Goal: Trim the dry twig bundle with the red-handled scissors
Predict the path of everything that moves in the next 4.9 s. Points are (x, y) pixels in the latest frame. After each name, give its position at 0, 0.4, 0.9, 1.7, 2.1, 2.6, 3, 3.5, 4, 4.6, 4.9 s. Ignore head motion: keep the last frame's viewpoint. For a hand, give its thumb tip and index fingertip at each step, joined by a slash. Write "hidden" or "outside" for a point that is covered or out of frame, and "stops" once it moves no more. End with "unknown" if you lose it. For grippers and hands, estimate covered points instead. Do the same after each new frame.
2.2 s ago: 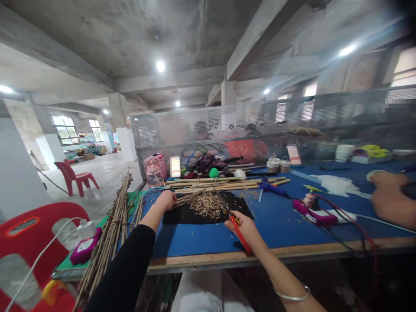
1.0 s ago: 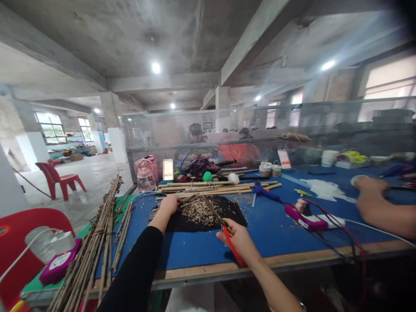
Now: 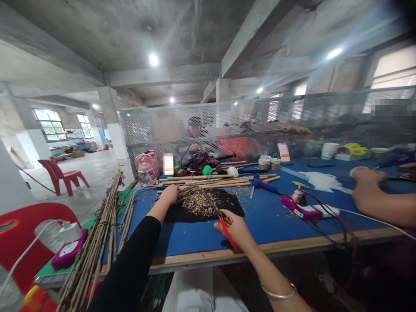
red and yellow handled scissors: (224, 225) (227, 209) (213, 202) (215, 205) (214, 205) (212, 190) (198, 192) (206, 188) (213, 188) (204, 189) (207, 190)
short dry twig: hidden (182, 176) (192, 188) (193, 196) (194, 197) (194, 182) (189, 181) (194, 193) (191, 191) (196, 192) (197, 190)
left hand: (179, 190)/(179, 194) (184, 176)/(186, 174) (201, 190)/(199, 191) (190, 192)/(189, 193) (191, 191)/(192, 196) (199, 192)/(202, 193) (198, 191)/(199, 189) (200, 193)/(199, 193) (195, 191)/(195, 192) (196, 200)/(200, 193) (199, 196)/(198, 190)
right hand: (214, 225)/(217, 219) (215, 206)/(220, 210) (206, 205)/(208, 201) (208, 207)/(211, 206) (208, 208)/(211, 207) (202, 191)/(205, 194) (194, 190)/(198, 192) (199, 187)/(200, 189) (210, 190)/(210, 192) (196, 192)/(199, 192) (198, 190)/(202, 191)

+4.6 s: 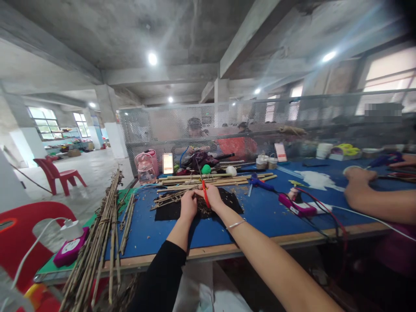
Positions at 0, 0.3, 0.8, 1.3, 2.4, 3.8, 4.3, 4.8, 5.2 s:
red and yellow handled scissors: (204, 187) (206, 187) (226, 207) (219, 207) (221, 208) (222, 212) stops
left hand: (196, 197)/(200, 191) (199, 194)/(198, 188) (191, 192)/(188, 189) (194, 194)/(194, 191) (194, 194)/(191, 191) (196, 194)/(194, 191) (198, 197)/(197, 195) (196, 193)/(195, 190) (195, 194)/(191, 189)
right hand: (196, 189)/(199, 190) (198, 188)/(201, 189) (217, 190)/(223, 214) (208, 202)/(216, 213) (210, 192)/(217, 212) (211, 194)/(218, 217) (209, 195)/(216, 216) (213, 193)/(218, 215) (212, 194)/(217, 219)

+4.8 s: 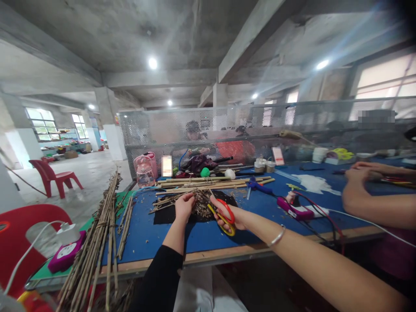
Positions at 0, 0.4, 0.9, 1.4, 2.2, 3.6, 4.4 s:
left hand: (196, 196)/(194, 193) (194, 197)/(191, 192) (196, 200)/(193, 194) (194, 197)/(191, 195) (198, 199)/(193, 195) (193, 197)/(185, 192) unknown

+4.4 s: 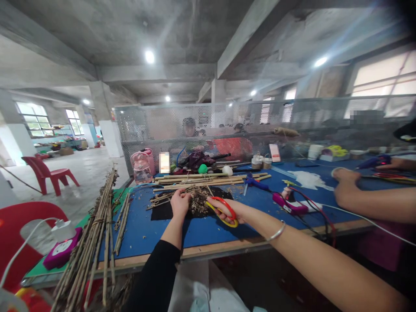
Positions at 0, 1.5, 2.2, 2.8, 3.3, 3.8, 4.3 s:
red and yellow handled scissors: (220, 210) (218, 193) (226, 184) (226, 184) (226, 185) (220, 188) (208, 203)
thin pale stick: hidden (210, 182) (213, 176) (214, 175) (214, 176) (201, 179) hidden
long dry twig: hidden hidden hidden (189, 173) (190, 173) (194, 182) (195, 214)
right hand: (208, 197)/(217, 213) (213, 199)/(215, 196) (218, 186)/(222, 187) (218, 186)/(223, 187) (218, 186)/(223, 187) (210, 193)/(215, 191) (200, 203)/(204, 205)

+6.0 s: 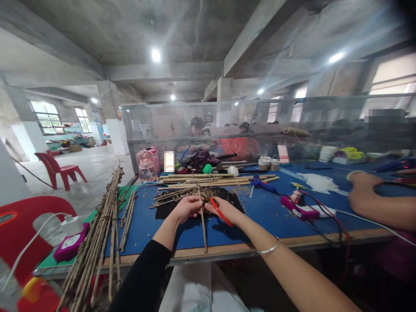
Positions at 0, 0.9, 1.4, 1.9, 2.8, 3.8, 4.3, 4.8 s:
right hand: (206, 206)/(210, 206) (202, 204)/(210, 211) (203, 205)/(211, 213) (203, 207)/(211, 209) (203, 204)/(213, 212) (203, 203)/(210, 212) (201, 200)/(207, 214) (200, 204)/(212, 211)

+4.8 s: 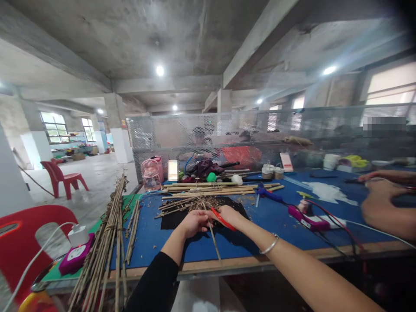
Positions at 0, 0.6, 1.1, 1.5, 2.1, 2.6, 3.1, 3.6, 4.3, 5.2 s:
long dry twig: (213, 234) (211, 236) (211, 237) (208, 235) (196, 229) (201, 231) (203, 230) (200, 233) (205, 233) (205, 236)
left hand: (210, 218)/(213, 217) (212, 217)/(213, 216) (212, 216)/(211, 219) (211, 214)/(206, 218) (202, 206)/(200, 210) (206, 205)/(207, 208) (207, 205)/(209, 207) (205, 206)/(207, 209) (209, 209)/(209, 209) (208, 210)/(209, 210)
right hand: (207, 214)/(218, 221) (208, 218)/(217, 215) (206, 218)/(216, 219) (208, 219)/(218, 221) (209, 215)/(216, 210) (207, 214)/(216, 209) (208, 213)/(214, 208) (207, 216)/(216, 215) (210, 218)/(218, 211) (208, 218)/(217, 216)

